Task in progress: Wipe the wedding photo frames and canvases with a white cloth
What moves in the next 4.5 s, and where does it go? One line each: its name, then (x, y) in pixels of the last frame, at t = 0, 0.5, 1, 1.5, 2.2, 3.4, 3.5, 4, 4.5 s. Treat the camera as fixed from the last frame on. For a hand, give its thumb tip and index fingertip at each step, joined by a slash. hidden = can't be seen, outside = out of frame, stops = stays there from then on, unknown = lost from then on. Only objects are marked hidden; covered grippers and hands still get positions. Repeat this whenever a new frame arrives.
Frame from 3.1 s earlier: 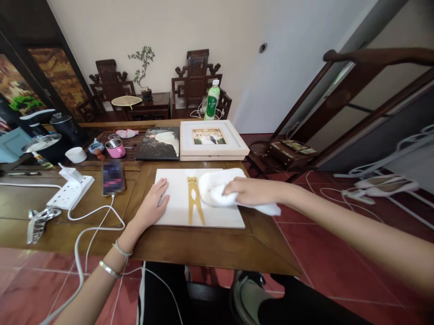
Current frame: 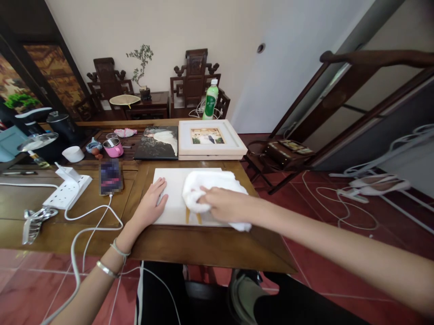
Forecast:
white cloth: (213, 193) (203, 202) (201, 180) (193, 187) (194, 177) (196, 198) (198, 217) (193, 177) (194, 203)
right hand: (217, 208)/(204, 214) (195, 235)/(182, 225) (203, 190)/(189, 193) (189, 212)/(175, 208) (191, 194)/(177, 190) (183, 227)/(175, 220) (187, 254)/(178, 242) (183, 195)/(172, 189) (202, 225)/(192, 236)

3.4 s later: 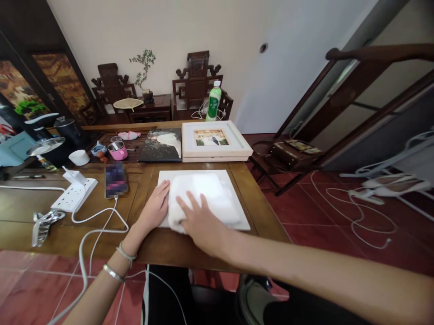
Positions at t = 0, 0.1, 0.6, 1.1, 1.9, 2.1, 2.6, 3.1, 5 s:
white cloth: (201, 200) (204, 219) (198, 179) (200, 206) (200, 174) (223, 174) (236, 198) (221, 171) (238, 197)
right hand: (189, 230)/(181, 222) (194, 257)/(184, 245) (189, 197)/(177, 191) (209, 228)/(199, 239) (187, 177)/(184, 182) (222, 176)/(211, 180) (251, 216)/(233, 224) (228, 183)/(218, 189) (246, 202)/(230, 208)

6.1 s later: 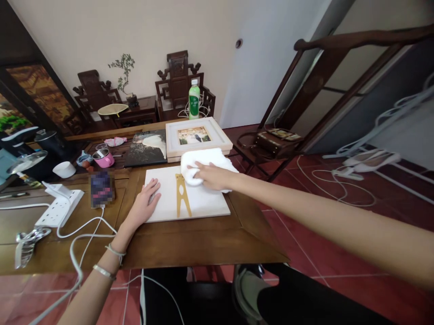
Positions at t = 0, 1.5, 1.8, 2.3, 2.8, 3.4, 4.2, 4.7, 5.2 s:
white cloth: (205, 168) (191, 182) (184, 174) (188, 195) (190, 200) (187, 175) (186, 172) (189, 200) (174, 191)
left hand: (161, 194)/(162, 184) (161, 195)/(163, 185) (160, 195)/(163, 185) (159, 197)/(164, 187) (159, 197)/(163, 187) (160, 196)/(162, 186) (160, 194)/(161, 184) (159, 195)/(162, 185) (148, 188)/(152, 176)
right hand: (210, 182)/(195, 185) (195, 195)/(177, 190) (185, 194)/(171, 196) (192, 221)/(174, 218) (188, 228)/(172, 221) (182, 192)/(170, 188) (182, 191)/(171, 188) (191, 225)/(173, 222) (173, 218)/(162, 217)

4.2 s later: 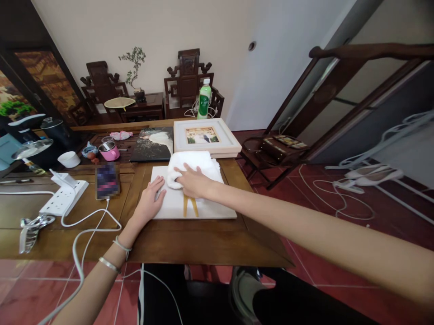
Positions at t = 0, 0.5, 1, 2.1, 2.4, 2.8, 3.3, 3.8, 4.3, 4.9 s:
white cloth: (193, 171) (196, 198) (181, 188) (185, 169) (217, 171) (224, 198) (215, 171) (213, 171) (212, 170) (219, 183)
left hand: (166, 190)/(167, 180) (165, 191)/(167, 181) (156, 183)/(159, 171) (165, 192)/(167, 182) stops
right hand: (189, 188)/(176, 185) (198, 223)/(178, 219) (179, 214)/(167, 213) (175, 175)/(171, 179) (219, 179)/(205, 178) (239, 219)/(221, 223) (218, 188)/(201, 185) unknown

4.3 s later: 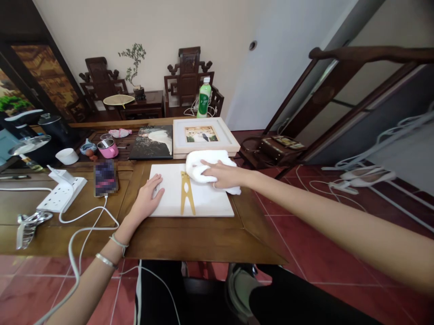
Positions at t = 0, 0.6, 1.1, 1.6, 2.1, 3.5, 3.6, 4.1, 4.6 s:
white cloth: (210, 169) (217, 181) (217, 195) (213, 174) (226, 206) (209, 172) (208, 174) (206, 198) (200, 187)
right hand: (218, 183)/(202, 182) (240, 200)/(212, 200) (220, 225)/(202, 220) (217, 192)/(199, 190) (232, 231)/(209, 230) (207, 187)/(193, 185) (205, 192)/(191, 188) (202, 226)/(188, 218) (194, 218)/(183, 212)

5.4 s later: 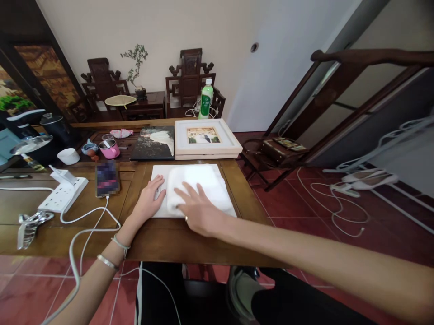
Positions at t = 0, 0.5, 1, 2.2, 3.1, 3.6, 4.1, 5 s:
white cloth: (197, 190) (196, 177) (179, 209) (211, 172) (216, 177) (228, 204) (212, 167) (217, 178)
left hand: (165, 191)/(167, 181) (166, 190)/(167, 180) (150, 179)/(157, 172) (164, 190)/(168, 182) stops
right hand: (188, 215)/(178, 210) (186, 195)/(177, 189) (173, 247)/(166, 240) (206, 173)/(197, 175) (220, 191)/(207, 192) (239, 223)/(219, 226) (205, 167)/(195, 165) (212, 186)/(200, 182)

